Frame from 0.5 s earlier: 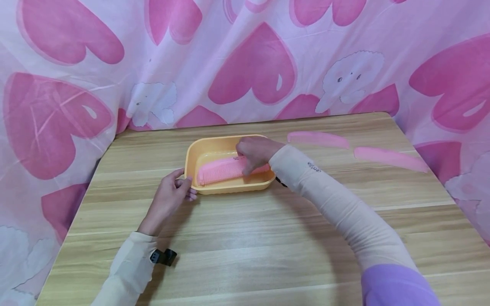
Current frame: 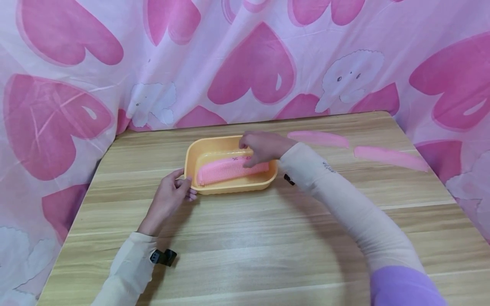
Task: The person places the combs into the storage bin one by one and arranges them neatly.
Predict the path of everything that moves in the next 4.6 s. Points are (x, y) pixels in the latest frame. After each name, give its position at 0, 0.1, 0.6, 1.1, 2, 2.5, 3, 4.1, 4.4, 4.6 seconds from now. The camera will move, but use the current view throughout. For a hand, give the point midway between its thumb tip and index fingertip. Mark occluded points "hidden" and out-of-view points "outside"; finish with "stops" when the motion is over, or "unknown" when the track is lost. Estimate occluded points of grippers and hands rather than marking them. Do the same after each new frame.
pink comb: (319, 139) (319, 139) (319, 139) (319, 139) (318, 137) (318, 142) (316, 144) (265, 137) (247, 143) (240, 150)
right hand: (243, 159) (246, 152) (282, 136) (317, 138) (328, 143) (329, 149) (327, 151) (283, 144) (264, 148) (257, 152)

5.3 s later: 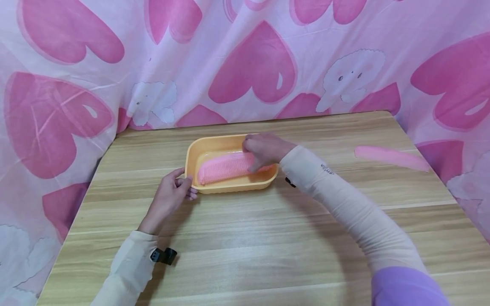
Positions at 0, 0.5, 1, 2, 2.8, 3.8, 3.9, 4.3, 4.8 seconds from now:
orange plastic storage bin: (232, 164) (232, 164) (232, 164) (232, 164) (232, 164) (232, 164) (231, 163) (236, 162) (247, 160)
pink comb: (235, 164) (236, 166) (236, 166) (236, 166) (236, 166) (236, 166) (236, 166) (240, 164) (251, 162)
pink comb: (393, 157) (393, 157) (393, 157) (393, 157) hidden (380, 163) (376, 161) (356, 148) (315, 136)
left hand: (190, 172) (189, 172) (189, 173) (189, 173) (190, 173) (189, 173) (189, 173) (195, 172) (205, 169)
right hand: (250, 165) (250, 160) (281, 141) (378, 153) unknown

